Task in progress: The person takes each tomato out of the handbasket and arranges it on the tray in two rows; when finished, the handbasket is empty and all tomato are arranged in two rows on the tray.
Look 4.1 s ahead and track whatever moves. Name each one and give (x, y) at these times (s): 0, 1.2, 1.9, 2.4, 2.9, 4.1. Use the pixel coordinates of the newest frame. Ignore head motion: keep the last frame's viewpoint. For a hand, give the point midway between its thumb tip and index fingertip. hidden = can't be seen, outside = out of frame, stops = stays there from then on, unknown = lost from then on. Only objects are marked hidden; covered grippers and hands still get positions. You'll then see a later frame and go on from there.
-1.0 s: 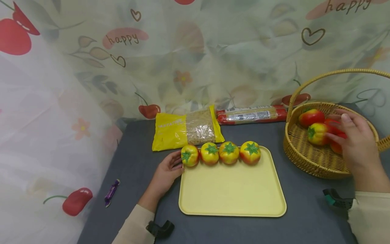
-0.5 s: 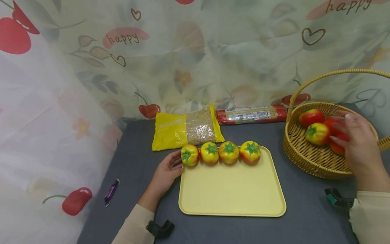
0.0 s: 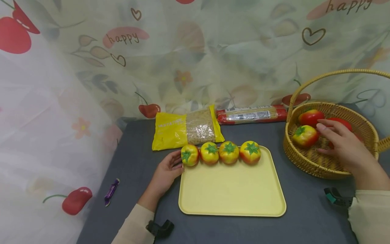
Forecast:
yellow-red tomato: (305, 136) (301, 140) (274, 140) (237, 162) (206, 183) (188, 181)
right hand: (310, 124) (296, 137) (272, 138) (234, 161) (203, 180) (192, 173)

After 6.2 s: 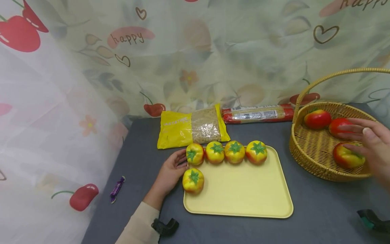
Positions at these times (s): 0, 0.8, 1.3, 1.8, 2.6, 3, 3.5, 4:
yellow-red tomato: (349, 155) (349, 155) (345, 155) (333, 152) (340, 140) (319, 139) (290, 148) (258, 166)
right hand: (344, 125) (343, 124) (324, 139) (320, 146) (329, 133) (310, 135) (284, 146) (253, 162)

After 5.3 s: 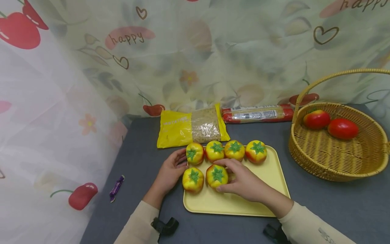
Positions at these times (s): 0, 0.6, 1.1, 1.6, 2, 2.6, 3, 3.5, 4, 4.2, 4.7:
right hand: (214, 173) (212, 173) (218, 168) (239, 153) (263, 136) (307, 113) (321, 105) (340, 103) unknown

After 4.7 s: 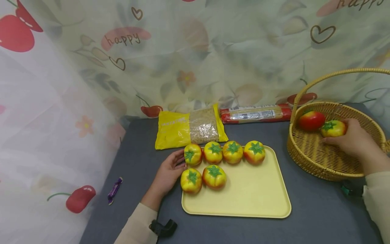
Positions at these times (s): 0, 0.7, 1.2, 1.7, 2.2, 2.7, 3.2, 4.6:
yellow-red tomato: (333, 129) (339, 126) (326, 119) (303, 127) (276, 148) (252, 167) (240, 175) (238, 177)
right hand: (329, 128) (328, 120) (318, 114) (299, 124) (273, 146) (249, 166) (237, 173) (239, 166)

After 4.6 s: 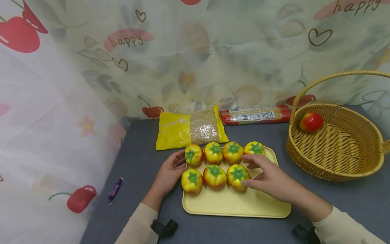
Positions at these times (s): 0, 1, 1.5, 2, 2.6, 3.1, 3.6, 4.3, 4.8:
yellow-red tomato: (311, 123) (311, 123) (311, 123) (311, 123) (311, 123) (309, 125) (314, 126) (315, 121) (319, 118)
right hand: (239, 166) (299, 111) (320, 98) (326, 97) (309, 110) (305, 122) (307, 122) (306, 115) (307, 113)

